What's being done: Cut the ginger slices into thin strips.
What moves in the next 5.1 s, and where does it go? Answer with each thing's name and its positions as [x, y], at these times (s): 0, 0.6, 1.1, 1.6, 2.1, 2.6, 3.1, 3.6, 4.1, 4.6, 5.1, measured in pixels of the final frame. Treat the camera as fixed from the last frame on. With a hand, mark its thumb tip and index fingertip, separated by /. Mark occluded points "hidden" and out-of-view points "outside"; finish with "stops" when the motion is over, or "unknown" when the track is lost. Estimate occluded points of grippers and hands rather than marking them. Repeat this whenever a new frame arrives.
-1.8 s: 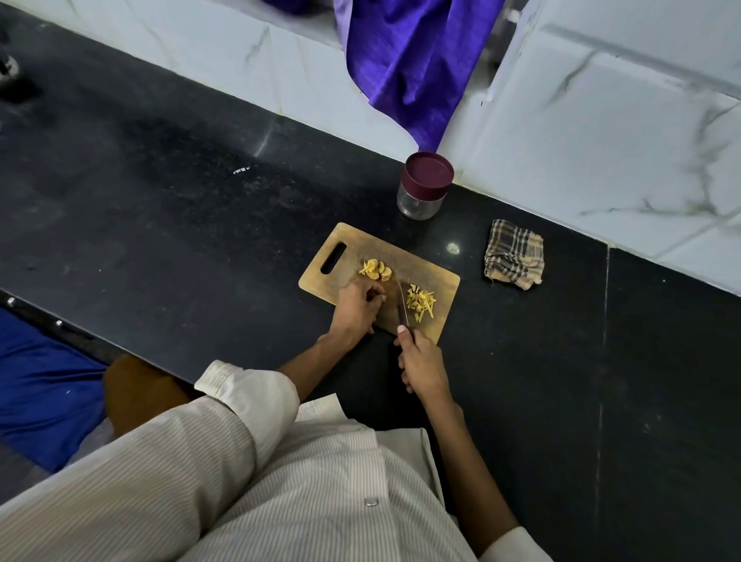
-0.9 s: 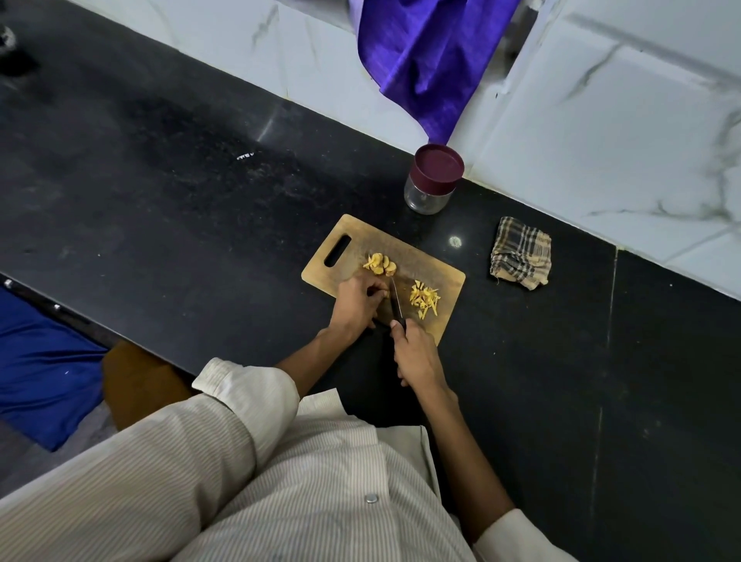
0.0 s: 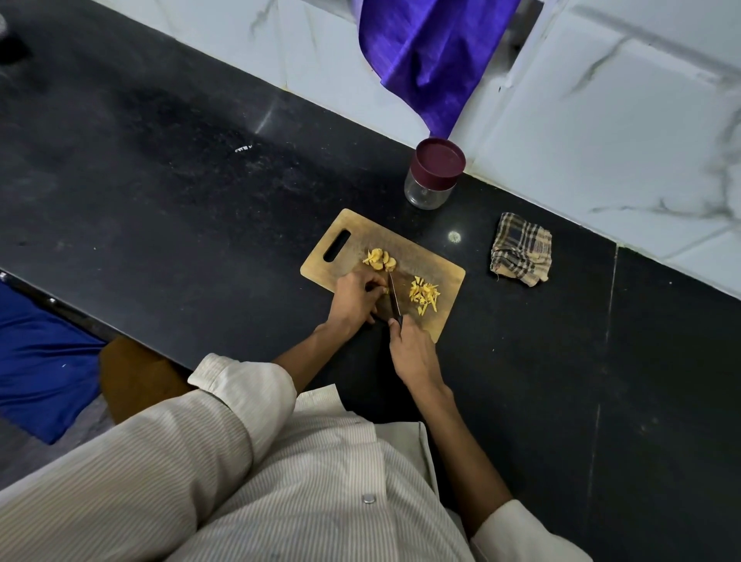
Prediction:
small black-handled knife: [396, 306] [413, 318] [395, 309] [394, 304] [392, 309] [403, 321] [398, 319] [413, 318] [407, 320] [408, 316] [406, 303]
left hand: [382, 288]/[384, 285] [382, 289]/[383, 288] [382, 289]/[383, 286] [381, 288]/[382, 286] [381, 289]/[383, 290] [381, 290]/[383, 291] [387, 292]/[388, 290] [391, 289]/[399, 282] [375, 289]/[384, 282] [374, 291]/[384, 283] [381, 280]/[383, 272]
right hand: [392, 318]/[396, 328] [405, 326]/[406, 336] [392, 320]/[394, 330] [390, 313]/[394, 322] [391, 322]/[396, 328] [398, 332]/[402, 338] [394, 332]/[399, 338] [402, 328]/[405, 335] [398, 331]/[403, 338] [401, 328]/[403, 337] [396, 310]/[395, 323]

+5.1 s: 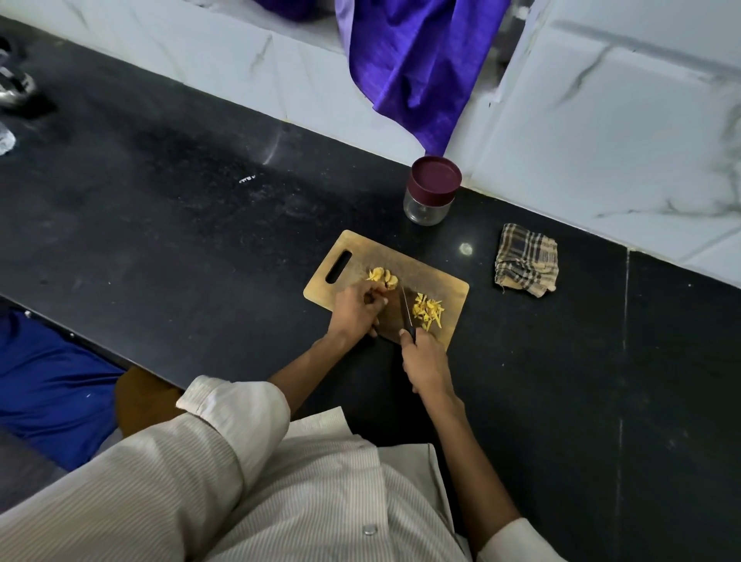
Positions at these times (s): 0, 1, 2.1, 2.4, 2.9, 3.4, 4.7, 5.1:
yellow ginger slice: hidden [369, 268] [387, 295] [385, 304] [392, 301] stops
left hand: [382, 298]/[384, 290] [368, 263]/[371, 262] [383, 290]/[386, 290] [376, 305]/[380, 300] [386, 301]/[388, 296] [382, 312]/[388, 297] [381, 317]/[388, 295] [380, 318]/[388, 294]
right hand: [399, 328]/[399, 340] [400, 327]/[401, 338] [400, 327]/[401, 338] [402, 330]/[403, 338] [402, 342]/[403, 354] [396, 338]/[399, 345] [403, 341]/[407, 351] [395, 340]/[397, 351]

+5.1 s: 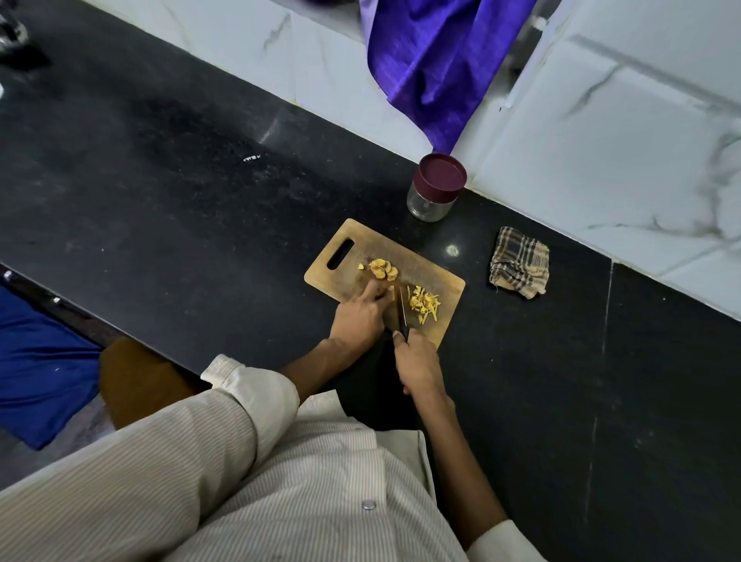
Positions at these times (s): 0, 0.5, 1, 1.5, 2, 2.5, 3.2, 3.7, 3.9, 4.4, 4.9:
left hand: [380, 308]/[389, 285] [381, 312]/[389, 288] [378, 310]/[387, 289] [379, 307]/[388, 290] [379, 307]/[387, 286] [380, 316]/[387, 289] [387, 322]/[387, 288] [375, 307]/[386, 290] [373, 308]/[382, 292] [375, 309]/[384, 290] [380, 313]/[383, 288]

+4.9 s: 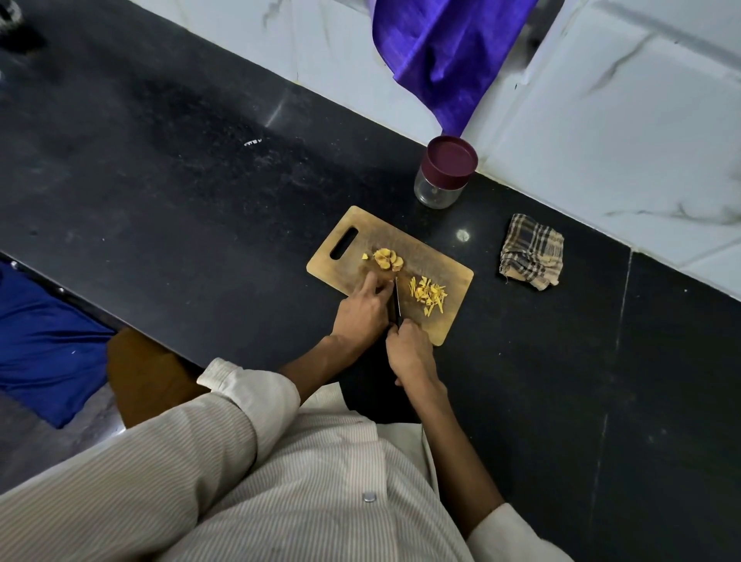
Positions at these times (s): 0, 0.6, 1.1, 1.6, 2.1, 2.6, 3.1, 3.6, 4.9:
small black-handled knife: [397, 309] [412, 315] [414, 314] [409, 308] [408, 287] [412, 286] [414, 285] [413, 286] [411, 312]
yellow ginger slice: hidden hidden hidden hidden hidden hidden hidden [378, 239] [392, 287]
left hand: [384, 305]/[388, 279] [385, 301]/[389, 282] [379, 302]/[385, 289] [378, 303]/[384, 290] [377, 305]/[387, 289] [385, 271]/[388, 266] [387, 249]/[389, 243] [375, 231]/[380, 232] [389, 284]/[391, 269]
right hand: [393, 325]/[395, 331] [403, 327]/[405, 336] [406, 328]/[409, 338] [400, 321]/[402, 331] [398, 299]/[401, 305] [405, 294]/[407, 301] [405, 294]/[405, 301] [406, 295]/[405, 303] [403, 326]/[402, 333]

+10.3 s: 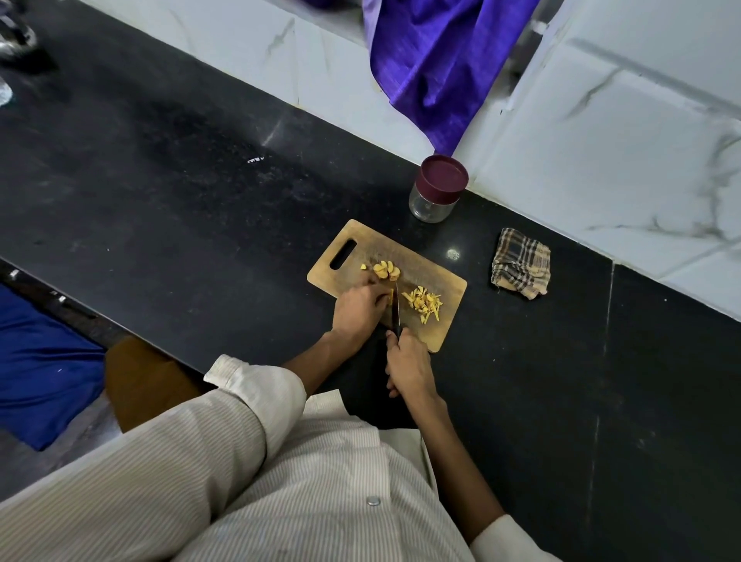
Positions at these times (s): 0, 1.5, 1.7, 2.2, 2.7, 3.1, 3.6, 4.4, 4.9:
right hand: [389, 330]/[392, 342] [384, 335]/[394, 334] [390, 347]/[400, 343] [387, 335]/[392, 344] [387, 351]/[395, 349] [386, 338]/[393, 341] [387, 342]/[393, 347] [392, 341]/[395, 337] [393, 340]/[396, 348]

